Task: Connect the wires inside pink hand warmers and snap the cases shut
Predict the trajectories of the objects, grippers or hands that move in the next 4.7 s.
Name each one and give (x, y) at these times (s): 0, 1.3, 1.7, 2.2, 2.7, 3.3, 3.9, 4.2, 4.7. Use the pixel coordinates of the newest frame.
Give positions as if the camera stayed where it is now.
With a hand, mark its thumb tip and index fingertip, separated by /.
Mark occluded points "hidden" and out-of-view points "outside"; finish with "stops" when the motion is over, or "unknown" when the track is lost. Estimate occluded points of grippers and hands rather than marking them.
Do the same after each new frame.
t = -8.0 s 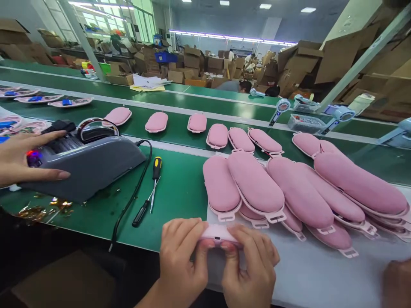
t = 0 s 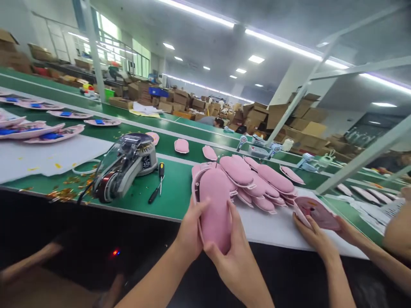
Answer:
pink hand warmer: (214, 210) (199, 200) (198, 203) (198, 207) (199, 202) (197, 200) (199, 198) (200, 197) (202, 201)
left hand: (209, 197)/(207, 185) (185, 191)/(195, 194) (191, 194)/(187, 196) (190, 199)/(185, 199) (193, 196)/(187, 197) (193, 196)/(192, 194) (195, 194)/(195, 189) (196, 194)/(196, 187) (190, 192)/(181, 187)

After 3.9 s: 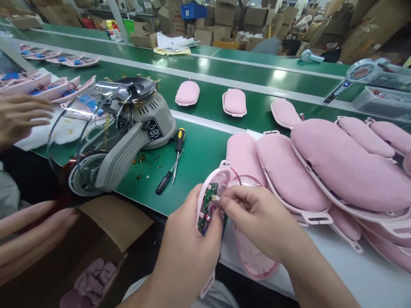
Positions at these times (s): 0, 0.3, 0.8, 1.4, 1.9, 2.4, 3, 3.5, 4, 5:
pink hand warmer: (226, 221) (230, 220) (233, 222) (227, 224) (225, 223) (220, 218) (228, 230) (225, 210) (223, 201) (220, 194)
left hand: (219, 208)/(222, 194) (221, 208)/(224, 189) (210, 203)/(197, 180) (211, 209)/(201, 182) (216, 216)/(206, 194) (151, 142)/(165, 154) (208, 202)/(195, 181) (200, 190)/(219, 167) (214, 177)/(225, 176) (214, 177)/(200, 142)
right hand: (225, 204)/(229, 219) (228, 206)/(236, 220) (236, 168)/(229, 158) (223, 200)/(227, 215) (218, 200)/(218, 215) (215, 206)/(218, 220) (264, 252)/(265, 234) (259, 246)/(251, 235) (239, 210)/(245, 203) (233, 208)/(234, 183)

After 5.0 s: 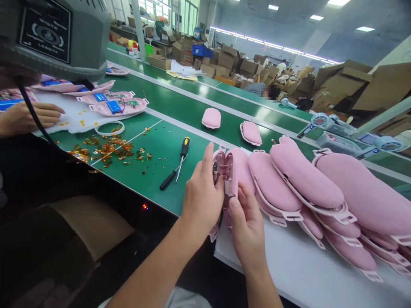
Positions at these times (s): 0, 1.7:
left hand: (219, 175)/(212, 146) (211, 166)/(209, 162)

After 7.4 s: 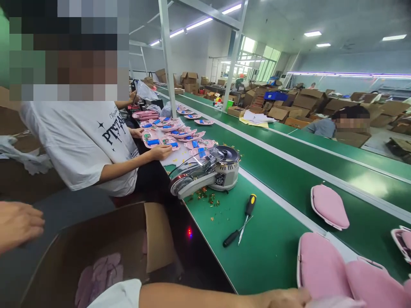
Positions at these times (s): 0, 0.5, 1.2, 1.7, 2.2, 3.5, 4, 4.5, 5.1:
pink hand warmer: hidden hidden (272, 255) (293, 271) (291, 300) outside outside outside (303, 190)

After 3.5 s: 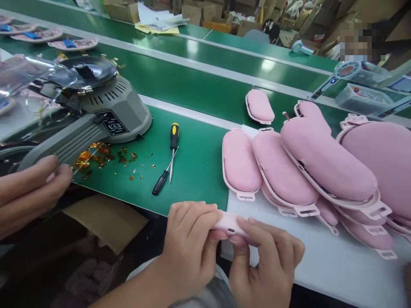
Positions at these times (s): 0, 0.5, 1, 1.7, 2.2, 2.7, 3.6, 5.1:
pink hand warmer: (230, 227) (231, 229) (232, 225) (209, 92) (201, 88) stops
pink hand warmer: (260, 106) (260, 106) (260, 106) (260, 106) (260, 106) (243, 105) (207, 212) (214, 214)
left hand: (214, 227)/(223, 221) (212, 233)/(227, 225) (212, 238)/(223, 231) (182, 201)/(198, 200) unknown
right hand: (241, 232)/(240, 223) (244, 230)/(239, 221) (238, 229)/(238, 220) (203, 82)/(211, 85) (229, 77)/(235, 74) (229, 74)/(237, 61) (247, 229)/(232, 213) (206, 190)/(211, 201)

